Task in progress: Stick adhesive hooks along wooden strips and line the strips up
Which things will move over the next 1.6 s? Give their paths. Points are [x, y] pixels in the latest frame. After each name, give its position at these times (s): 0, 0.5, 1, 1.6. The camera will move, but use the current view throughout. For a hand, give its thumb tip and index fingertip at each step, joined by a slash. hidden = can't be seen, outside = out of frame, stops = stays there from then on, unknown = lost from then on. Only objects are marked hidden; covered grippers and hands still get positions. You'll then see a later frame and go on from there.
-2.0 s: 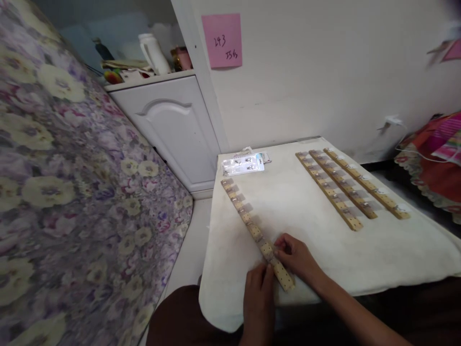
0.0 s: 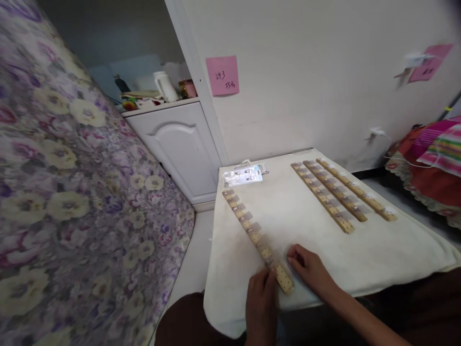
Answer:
left hand: [274, 287]/[275, 270] [252, 273]/[257, 265] stops
right hand: [289, 259]/[291, 264] [283, 293]/[288, 278] [291, 277]/[295, 271] [293, 262]/[294, 265]

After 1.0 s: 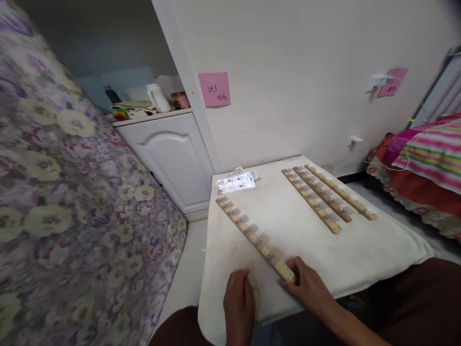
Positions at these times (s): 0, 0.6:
right hand: [286, 281]/[289, 275] [287, 265]/[288, 269]

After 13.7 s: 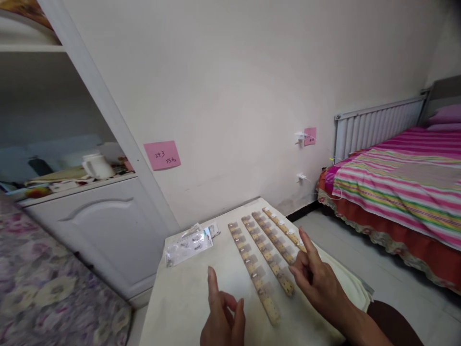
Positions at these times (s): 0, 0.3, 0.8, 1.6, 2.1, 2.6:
left hand: [237, 297]/[208, 272] [236, 297]/[209, 272] [238, 300]/[213, 275] [242, 312]/[230, 285] [246, 345]/[253, 335] outside/[253, 338]
right hand: [296, 266]/[303, 230] [296, 267]/[302, 232] [294, 269]/[300, 235] [286, 289]/[282, 269] [274, 322]/[278, 313] [273, 317]/[276, 306]

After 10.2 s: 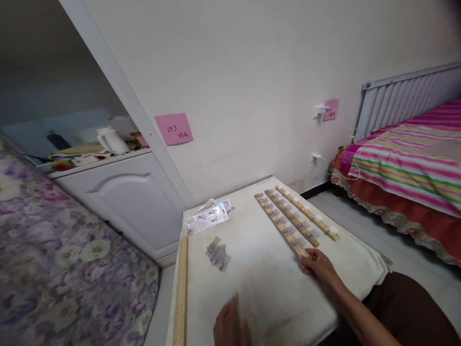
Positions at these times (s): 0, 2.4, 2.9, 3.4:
perforated wooden strip: [281, 226] hidden hidden [228, 295]
left hand: [241, 325]/[234, 301] [238, 260]/[228, 248] [237, 265]/[226, 250] [204, 297]/[203, 282]

